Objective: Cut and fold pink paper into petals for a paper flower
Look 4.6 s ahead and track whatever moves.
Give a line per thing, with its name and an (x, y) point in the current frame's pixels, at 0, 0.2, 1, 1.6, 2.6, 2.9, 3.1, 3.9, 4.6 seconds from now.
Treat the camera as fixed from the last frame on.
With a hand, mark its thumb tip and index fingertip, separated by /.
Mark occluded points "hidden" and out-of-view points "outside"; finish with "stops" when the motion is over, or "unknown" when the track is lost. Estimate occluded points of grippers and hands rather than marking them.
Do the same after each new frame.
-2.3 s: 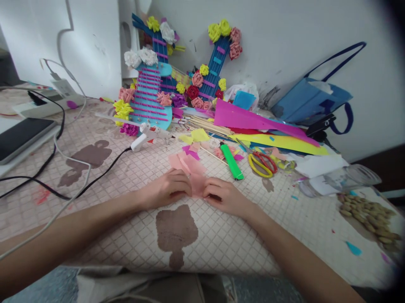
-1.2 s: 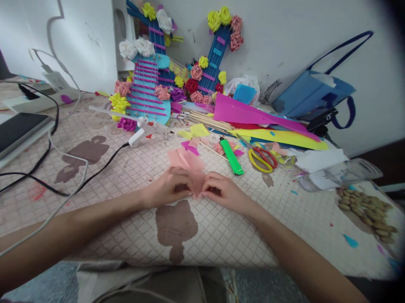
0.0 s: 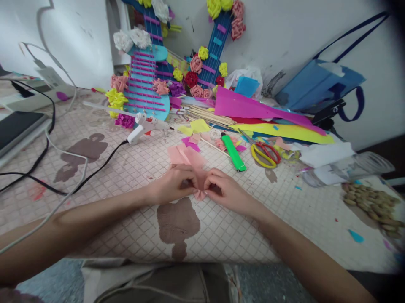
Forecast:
right hand: (208, 191)/(207, 194) (207, 190)/(207, 192) (207, 189)/(205, 192) (206, 189)/(205, 191) (201, 192)/(202, 190) (199, 193)/(201, 189) (200, 191)/(202, 190) (198, 196)/(203, 189) (210, 191)/(208, 193)

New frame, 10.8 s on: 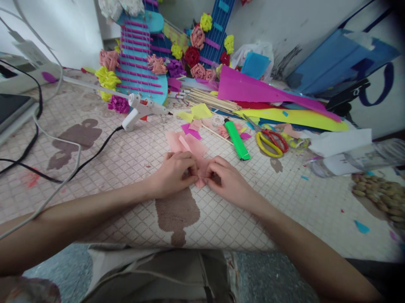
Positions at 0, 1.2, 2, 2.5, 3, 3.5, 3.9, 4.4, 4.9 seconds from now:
small pink paper square: (201, 174) (201, 173) (201, 172) (202, 172) (203, 165) (202, 175) (200, 175) (195, 178) (197, 174)
left hand: (195, 177)/(193, 177) (198, 182)/(196, 180) (199, 181)/(199, 178) (197, 179)/(200, 161) (198, 171)/(196, 168) (196, 167)/(198, 162) (193, 167)/(193, 153) (189, 167)/(194, 152) (187, 177)/(198, 169)
right hand: (208, 178)/(206, 180) (197, 183)/(202, 180) (211, 177)/(209, 175) (207, 164)/(209, 165) (209, 168)/(210, 157) (208, 170)/(205, 153) (210, 170)/(208, 168) (212, 177)/(200, 172) (210, 176)/(208, 176)

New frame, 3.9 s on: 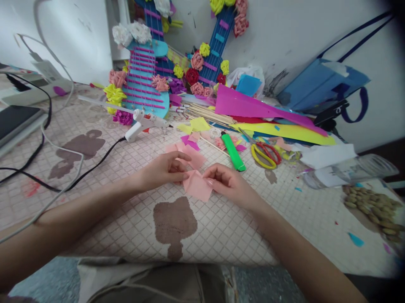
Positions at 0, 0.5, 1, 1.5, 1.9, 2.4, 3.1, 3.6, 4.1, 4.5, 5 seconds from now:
left hand: (191, 178)/(192, 163) (188, 177)/(193, 163) (185, 187)/(196, 180) (191, 194)/(192, 199) (189, 193)/(193, 198) (192, 193)/(190, 195) (192, 193)/(192, 195) (190, 193)/(189, 195) (189, 191)/(186, 192) (189, 191)/(187, 193) (191, 190)/(190, 190)
right hand: (208, 181)/(205, 179) (210, 188)/(198, 183) (208, 186)/(205, 186) (210, 193)/(205, 194) (206, 193)/(205, 197) (202, 192)/(204, 194) (205, 194)/(205, 196) (204, 192)/(205, 195) (203, 191)/(202, 192) stops

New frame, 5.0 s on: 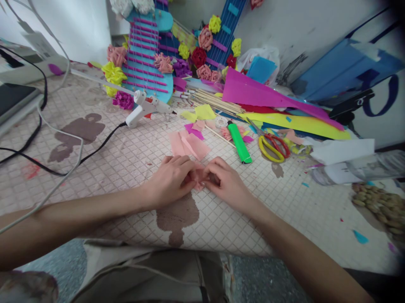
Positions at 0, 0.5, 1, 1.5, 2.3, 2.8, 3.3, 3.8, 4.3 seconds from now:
small pink paper square: (199, 177) (200, 177) (197, 180) (198, 176) (203, 176) (198, 176) (205, 172) (202, 177) (202, 177)
left hand: (194, 180)/(193, 180) (196, 182)/(195, 182) (196, 188)/(193, 182) (191, 177)/(193, 178) (193, 181)/(200, 176) (190, 169)/(189, 166) (202, 166)/(198, 164) (203, 168)/(205, 165) (197, 188)/(196, 185)
right hand: (205, 181)/(204, 181) (204, 182)/(204, 184) (200, 193)/(202, 185) (198, 187)/(201, 181) (213, 169)/(211, 169) (201, 169)/(205, 170) (220, 168)/(215, 165) (218, 174)/(211, 174) (212, 181)/(208, 181)

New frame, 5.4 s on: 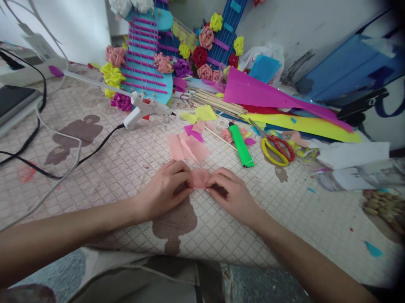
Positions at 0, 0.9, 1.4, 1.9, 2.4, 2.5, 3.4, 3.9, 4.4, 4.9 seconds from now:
small pink paper square: (199, 178) (200, 178) (200, 178) (200, 178) (201, 177) (201, 177) (202, 180) (200, 162) (206, 174) (204, 177)
left hand: (191, 187)/(191, 190) (192, 184)/(189, 186) (192, 183)/(189, 186) (193, 182)/(188, 185) (198, 184)/(194, 184) (198, 183)/(192, 182) (197, 174)/(198, 171) (200, 162)/(194, 165) (200, 168)/(194, 170) (198, 169)/(194, 167)
right hand: (210, 189)/(207, 191) (210, 187)/(210, 190) (210, 185)/(210, 189) (210, 186)/(209, 188) (207, 184)/(207, 186) (207, 184)/(207, 185) (211, 178)/(211, 178) (214, 160)/(215, 154) (211, 166)/(210, 162) (211, 168)/(210, 163)

